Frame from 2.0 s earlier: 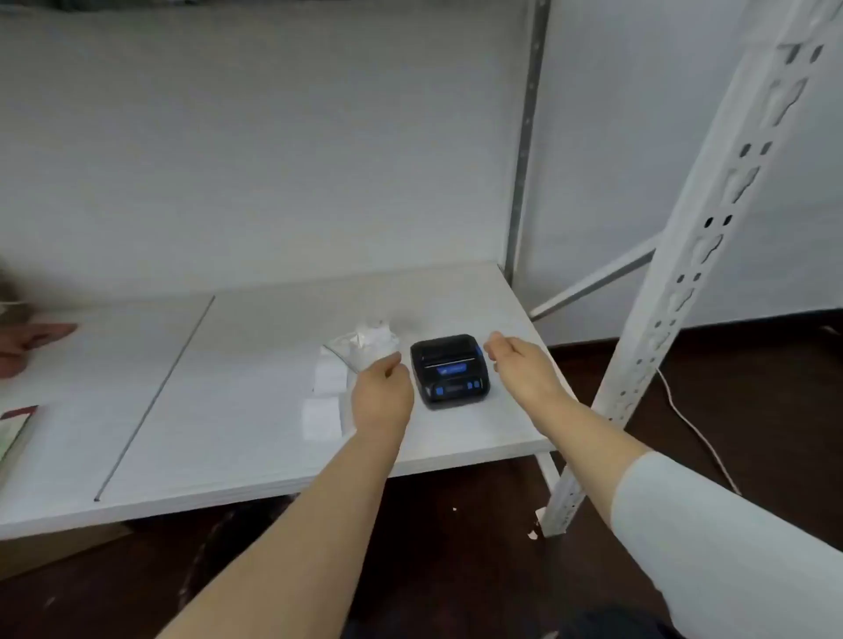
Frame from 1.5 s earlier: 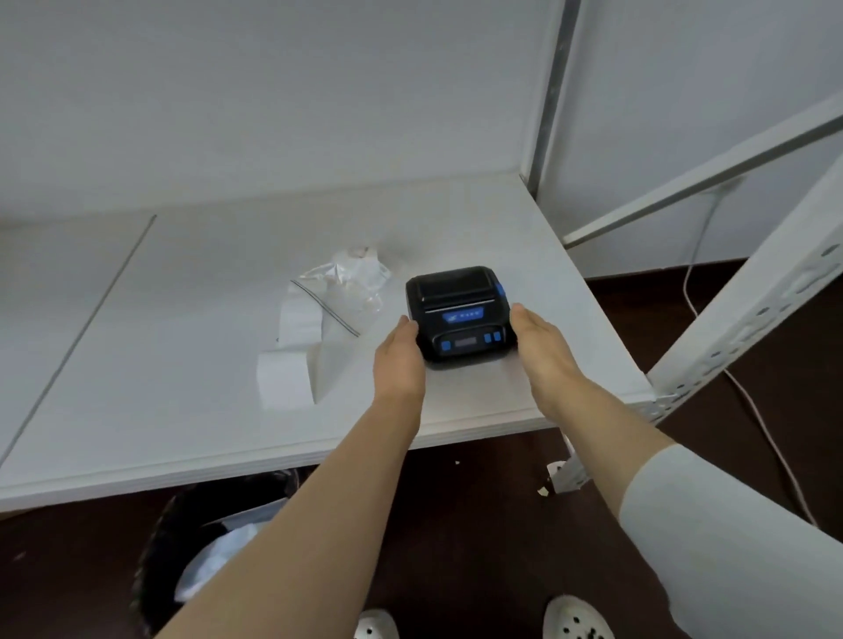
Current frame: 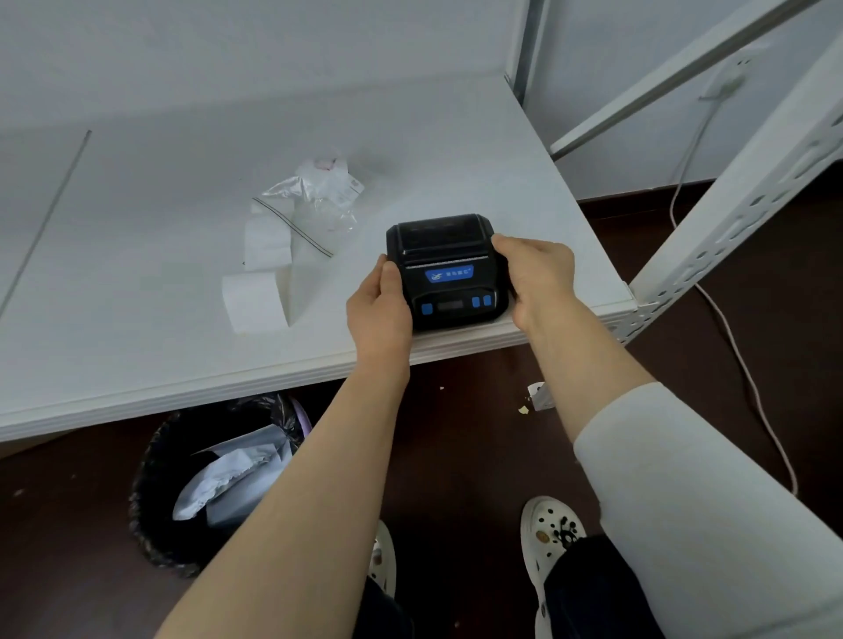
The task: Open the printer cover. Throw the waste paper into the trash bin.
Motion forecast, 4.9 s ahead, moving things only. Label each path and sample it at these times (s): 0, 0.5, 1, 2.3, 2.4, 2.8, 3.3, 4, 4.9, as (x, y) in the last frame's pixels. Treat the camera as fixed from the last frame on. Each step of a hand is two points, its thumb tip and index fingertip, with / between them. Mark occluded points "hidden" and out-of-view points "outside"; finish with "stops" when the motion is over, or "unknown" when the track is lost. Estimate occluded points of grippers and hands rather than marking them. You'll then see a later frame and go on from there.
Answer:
black portable label printer: (447, 271) (448, 273) (448, 273) (466, 241) stops
white waste paper strip: (261, 274) (261, 274) (261, 274) (261, 274) (261, 274) (265, 271) (251, 194) (125, 393) (135, 424)
left hand: (389, 268)/(416, 252) (387, 264)/(388, 249) (385, 258)/(381, 246) (289, 251)/(308, 241) (260, 253)/(273, 224) (203, 287)/(201, 242) (197, 280)/(174, 231) (116, 412)/(105, 372) (154, 399)/(148, 386)
right hand: (490, 242)/(493, 245) (490, 242)/(492, 246) (489, 244)/(492, 244) (374, 209)/(361, 185) (351, 201)/(335, 181) (238, 281)/(261, 231) (262, 199)/(255, 194) (145, 393)/(137, 384) (163, 393)/(165, 388)

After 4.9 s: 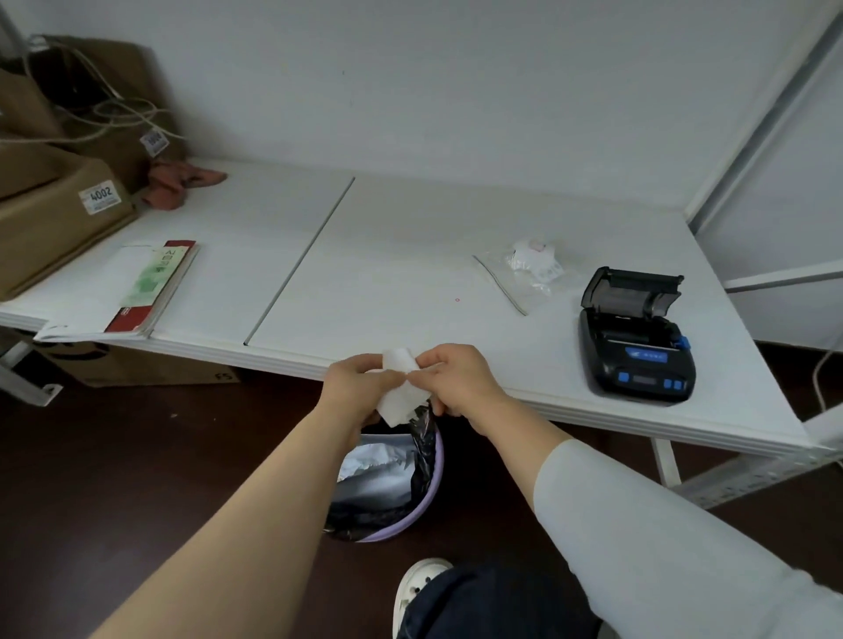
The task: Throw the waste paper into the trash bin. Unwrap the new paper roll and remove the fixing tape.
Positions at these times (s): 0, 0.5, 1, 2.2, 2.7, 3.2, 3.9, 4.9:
white waste paper strip: (402, 389) (381, 447) (390, 487) stops
clear plastic zip bag: (522, 273) (522, 273) (522, 273) (493, 308) (482, 307) (476, 321) (481, 308) (489, 299)
white paper roll: (535, 261) (535, 261) (535, 261) (503, 300) hidden hidden hidden hidden
left hand: (403, 376)/(397, 366) (375, 440)/(379, 428) (417, 339)/(425, 332) (488, 326)/(492, 324) (495, 316)/(485, 316) (482, 328)/(482, 326) (490, 308)/(483, 309) (480, 308)/(477, 306)
right hand: (411, 374)/(414, 371) (442, 360)/(437, 366) (504, 306)/(490, 300) (493, 335)/(493, 339) (497, 313)/(489, 308) (485, 324)/(478, 314) (484, 323)/(486, 313) (509, 293)/(505, 296)

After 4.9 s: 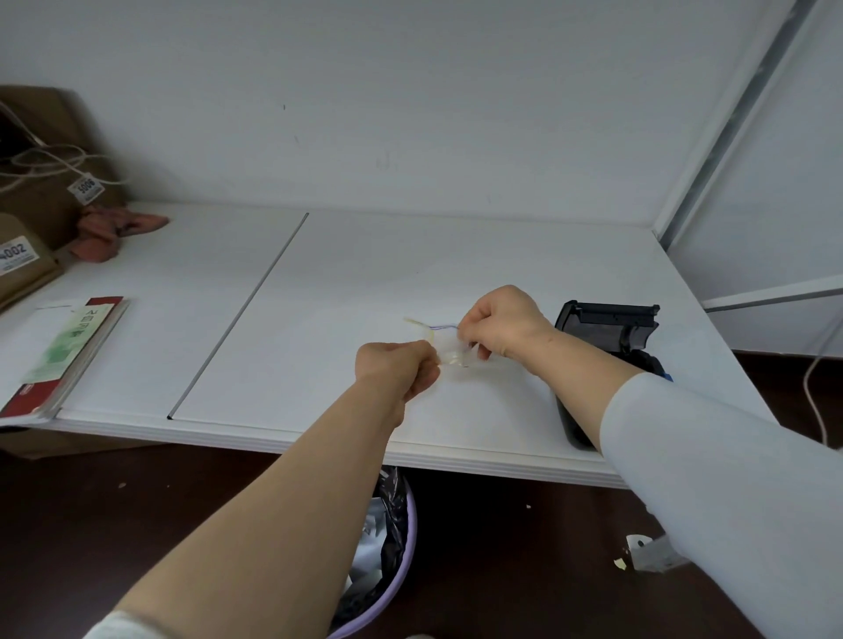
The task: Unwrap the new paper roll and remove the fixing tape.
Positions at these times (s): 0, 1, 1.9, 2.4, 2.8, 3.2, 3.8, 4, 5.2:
clear plastic zip bag: (448, 344) (451, 360) (475, 365) (439, 364) (424, 361) (428, 369) (453, 346) (474, 357) (474, 357)
white paper roll: hidden (430, 366) (475, 370) (460, 372) (456, 372) (456, 385) (506, 323) (518, 334) (538, 384)
red-bordered white sticker tape: hidden (440, 361) (454, 359) (461, 358) (457, 365) (459, 389) (497, 332) (515, 341) (550, 387)
left hand: (435, 358)/(431, 358) (426, 306)/(429, 301) (432, 347)/(432, 357) (420, 378)/(412, 349) (431, 364)/(418, 357) (434, 375)/(422, 359) (430, 328)/(385, 331) (435, 327)/(394, 299) (541, 392)/(529, 357)
right hand: (467, 338)/(461, 344) (491, 333)/(489, 336) (519, 351)/(519, 353) (482, 381)/(487, 350) (461, 381)/(473, 365) (445, 379)/(464, 374) (491, 320)/(512, 294) (517, 327)/(540, 303) (555, 380)/(550, 368)

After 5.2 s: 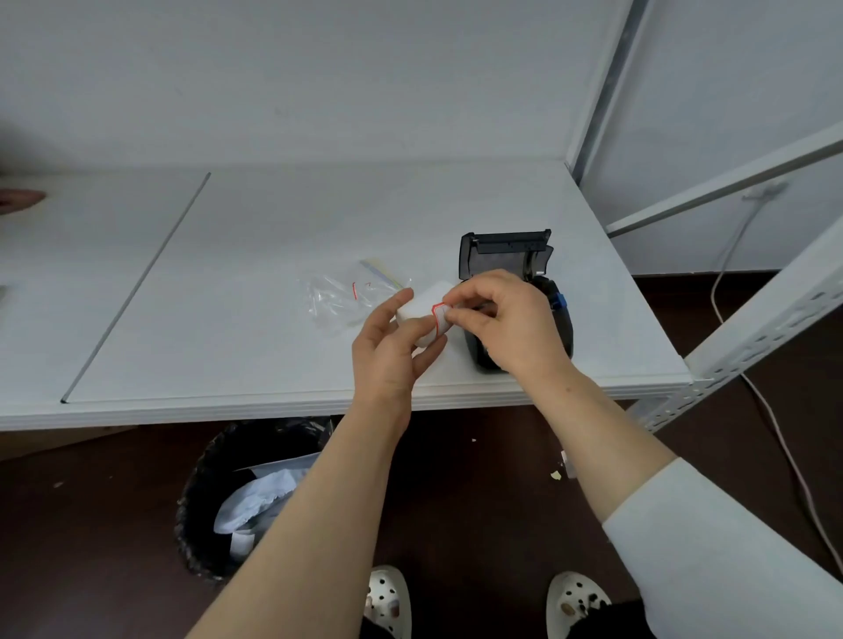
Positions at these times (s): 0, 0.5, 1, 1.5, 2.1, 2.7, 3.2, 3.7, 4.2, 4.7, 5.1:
white paper roll: (427, 314) (424, 322) (426, 320) (423, 326) (424, 325) (424, 325) (424, 326) (420, 328) (422, 323) (419, 319) (401, 323)
red-bordered white sticker tape: (443, 316) (439, 326) (440, 324) (437, 330) (438, 330) (439, 334) (434, 333) (431, 328) (430, 318) (429, 306) (429, 288)
left hand: (433, 322)/(421, 290) (429, 327)/(421, 298) (428, 326)/(421, 293) (428, 329)/(420, 300) (426, 329)/(418, 297) (430, 330)/(418, 300) (423, 324)/(414, 304) (414, 317)/(405, 302) (412, 315)/(413, 296) (417, 318)/(424, 309) (394, 315)/(401, 318)
right hand: (447, 310)/(442, 298) (441, 316)/(443, 308) (440, 313)/(442, 299) (437, 318)/(437, 313) (438, 326)/(443, 317) (437, 327)/(450, 329) (433, 330)/(448, 327) (435, 316)/(434, 317) (436, 305)/(436, 304) (437, 297)/(436, 296) (440, 282)/(434, 284)

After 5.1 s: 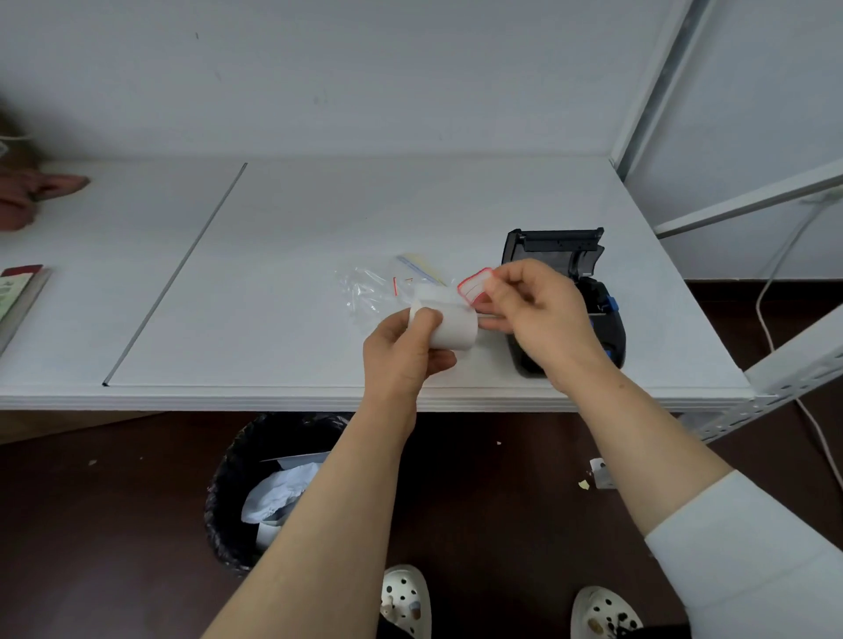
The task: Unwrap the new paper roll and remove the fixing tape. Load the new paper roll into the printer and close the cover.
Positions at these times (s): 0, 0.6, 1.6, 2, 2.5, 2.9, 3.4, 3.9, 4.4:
white paper roll: (444, 321) (342, 289) (419, 295) (476, 299) (552, 303) (602, 280) (611, 256) (566, 285) (559, 294)
red-bordered white sticker tape: (476, 286) (401, 296) (412, 297) stops
left hand: (437, 313)/(445, 316) (325, 286)/(352, 286) (410, 298)/(415, 287) (461, 298)/(464, 282) (556, 314)/(561, 275) (604, 311)/(629, 251) (569, 262)/(571, 225) (551, 267)/(552, 279) (544, 286)/(521, 248)
right hand: (488, 280)/(481, 281) (404, 294)/(409, 304) (444, 262)/(435, 283) (482, 308)/(486, 310) (580, 298)/(569, 289) (630, 265)/(630, 272) (633, 250)/(657, 230) (591, 284)/(578, 250) (601, 296)/(583, 265)

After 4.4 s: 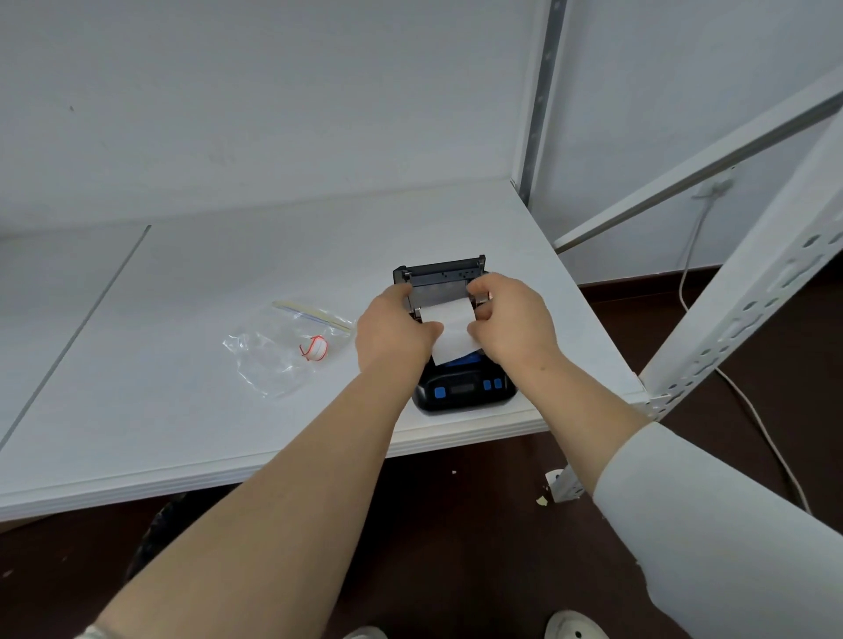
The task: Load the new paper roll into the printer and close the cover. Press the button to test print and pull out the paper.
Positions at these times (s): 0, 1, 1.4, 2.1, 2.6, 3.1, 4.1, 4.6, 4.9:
left hand: (432, 321)/(410, 284) (426, 330)/(429, 337) (456, 339)/(450, 356) (454, 335)/(463, 331) (457, 334)/(462, 331) (456, 341)/(461, 344) (415, 334)/(391, 335) (411, 380)/(425, 390) (434, 393)/(439, 360)
right hand: (489, 323)/(471, 294) (482, 361)/(468, 343) (493, 289)/(468, 270) (488, 297)/(469, 291) (482, 300)/(476, 278) (480, 311)/(499, 295) (493, 325)/(483, 318) (508, 336)/(482, 343) (507, 341)/(478, 340)

